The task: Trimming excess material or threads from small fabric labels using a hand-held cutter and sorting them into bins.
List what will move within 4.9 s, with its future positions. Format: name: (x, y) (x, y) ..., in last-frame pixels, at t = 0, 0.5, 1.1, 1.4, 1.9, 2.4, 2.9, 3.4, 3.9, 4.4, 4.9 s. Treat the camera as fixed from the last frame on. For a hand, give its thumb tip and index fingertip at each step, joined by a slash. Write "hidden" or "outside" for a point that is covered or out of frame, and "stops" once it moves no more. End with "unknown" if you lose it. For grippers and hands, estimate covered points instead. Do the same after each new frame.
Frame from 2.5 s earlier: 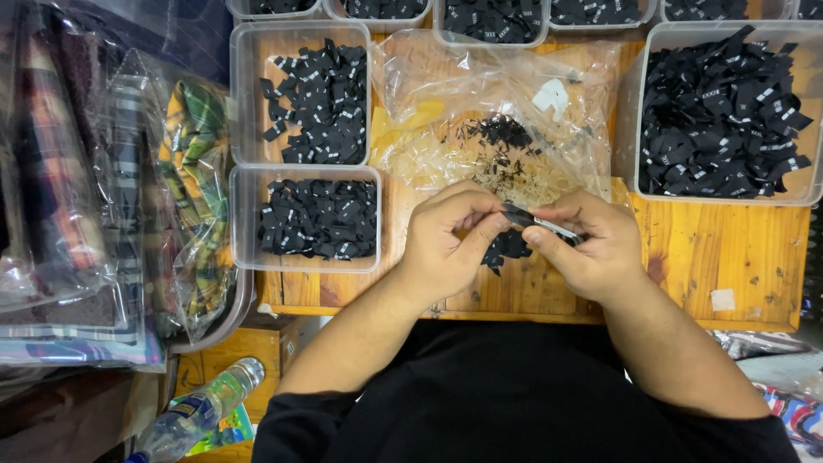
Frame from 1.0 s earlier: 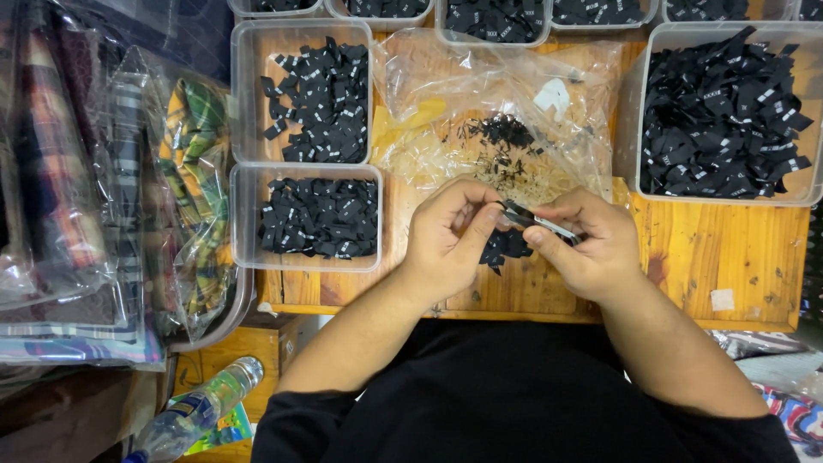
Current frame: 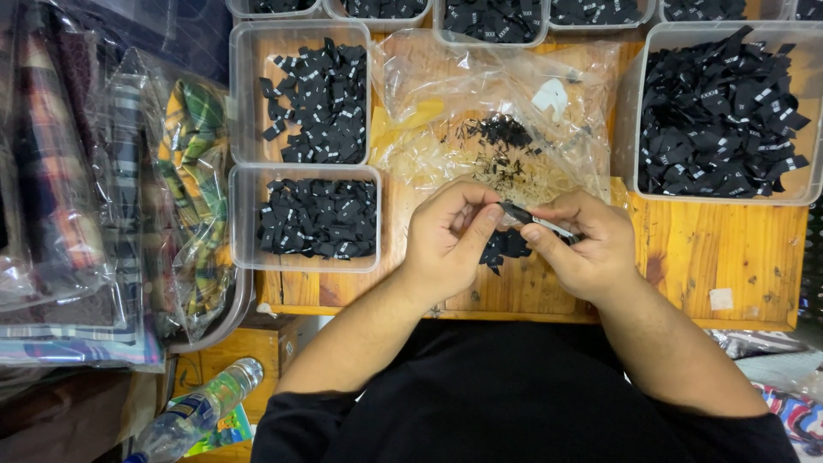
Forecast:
metal thread snips: (540, 223) (545, 219) (557, 201) (554, 205) (552, 208) (551, 209) (550, 211) (535, 217) (535, 215) (536, 218) (541, 218)
small black fabric label: (499, 205) (500, 202) (499, 195) (489, 190) (491, 196) (486, 196) (493, 194) (491, 193) (493, 194) stops
left hand: (494, 205)/(499, 206) (492, 200)/(497, 202) (499, 205)/(505, 186) (466, 192)/(483, 180) (490, 201)/(485, 192) (493, 205)/(489, 175) (492, 199)/(482, 192) (484, 195)/(482, 183) (489, 197)/(487, 187) (493, 201)/(492, 184) (493, 201)/(496, 187)
right hand: (531, 225)/(535, 211) (536, 220)/(541, 202) (549, 203)/(557, 184) (550, 206)/(559, 188) (544, 207)/(554, 189) (541, 211)/(552, 190) (537, 211)/(547, 192) (522, 218)/(532, 200) (522, 215)/(530, 197) (524, 221)/(534, 203) (531, 218)/(539, 202)

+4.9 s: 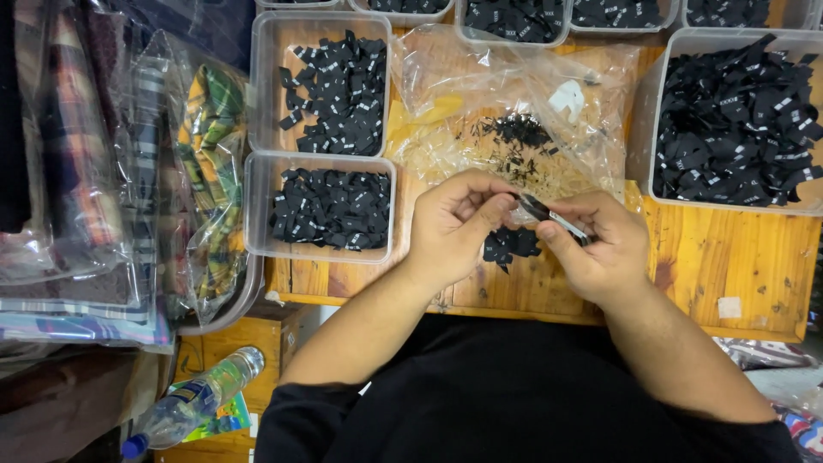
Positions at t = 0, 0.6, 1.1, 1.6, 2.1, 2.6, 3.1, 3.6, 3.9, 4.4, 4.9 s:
metal thread snips: (556, 217) (554, 218) (551, 219) (551, 220) (551, 221) (552, 221) (551, 222) (552, 218) (552, 218) (569, 206) (570, 205)
left hand: (510, 197)/(513, 184) (510, 199)/(513, 193) (512, 204)/(516, 195) (514, 203)/(516, 199) (514, 203)/(516, 199) (515, 208)/(517, 205) (517, 209)/(519, 206) (516, 204)/(520, 202) (517, 205)/(522, 201) (516, 199)/(519, 189) (487, 184)/(514, 177)
right hand: (546, 217)/(554, 202) (541, 220)/(551, 205) (540, 223)/(549, 208) (538, 221)/(548, 208) (538, 221)/(546, 209) (538, 222)/(545, 209) (538, 223)/(545, 209) (538, 220)/(546, 206) (540, 219)/(549, 207) (560, 205)/(571, 189) (564, 207)/(575, 189)

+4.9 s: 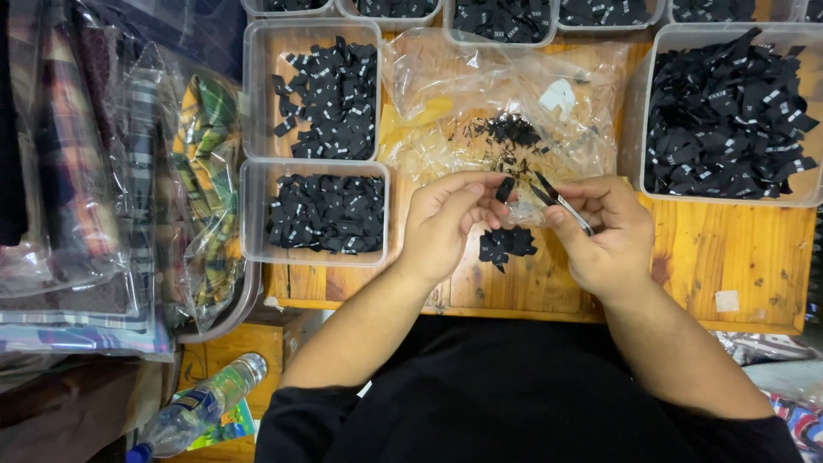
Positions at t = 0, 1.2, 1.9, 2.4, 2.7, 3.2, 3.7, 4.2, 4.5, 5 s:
metal thread snips: (562, 203) (568, 207) (564, 212) (562, 213) (561, 211) (555, 212) (553, 211) (549, 214) stops
small black fabric label: hidden hidden hidden hidden (509, 191) (505, 183) (498, 182) (492, 176) (495, 176) (502, 189)
left hand: (479, 185)/(505, 176) (340, 132)/(326, 120) (504, 248)/(501, 227) (494, 233)/(495, 229) (494, 193)/(498, 188) (499, 190)/(501, 180) (491, 181)/(498, 171) (487, 179)/(492, 169) (491, 180)/(494, 164) (510, 192)/(510, 183)
right hand: (557, 205)/(567, 187) (559, 208)/(572, 187) (555, 211)/(568, 192) (548, 213)/(560, 194) (549, 211)/(562, 193) (542, 213)/(554, 192) (540, 212)/(552, 194) stops

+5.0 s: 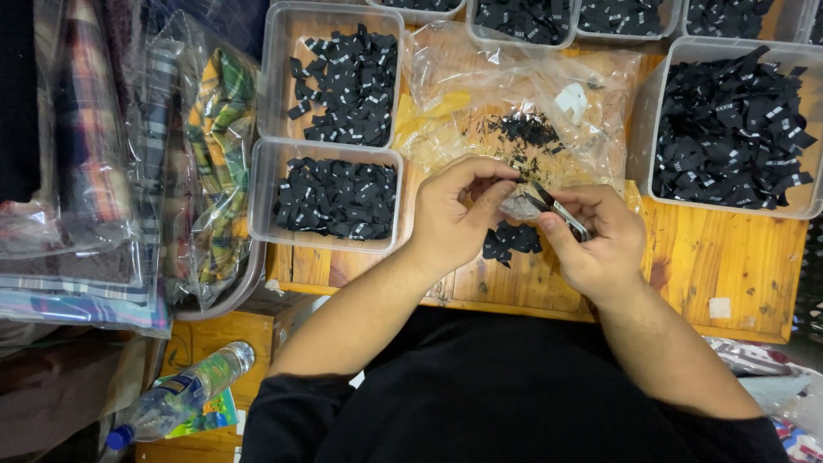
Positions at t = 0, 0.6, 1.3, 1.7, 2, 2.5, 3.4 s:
metal thread snips: (558, 211) (556, 224) (551, 233) (557, 217) (555, 216) (558, 214) (564, 216)
small black fabric label: (518, 180) (534, 201) (525, 192) (522, 186) (519, 184) (525, 190) (527, 197)
left hand: (526, 184)/(527, 174) (529, 200)/(530, 192) (523, 192)/(531, 185) (520, 190)/(518, 182) (518, 187)/(520, 183) (522, 191)/(522, 183) (526, 199)/(526, 192)
right hand: (546, 210)/(558, 192) (534, 225)/(542, 197) (524, 232)/(532, 194) (537, 218)/(546, 190) (542, 217)/(549, 191) (543, 214)/(549, 195) (550, 216)/(561, 196)

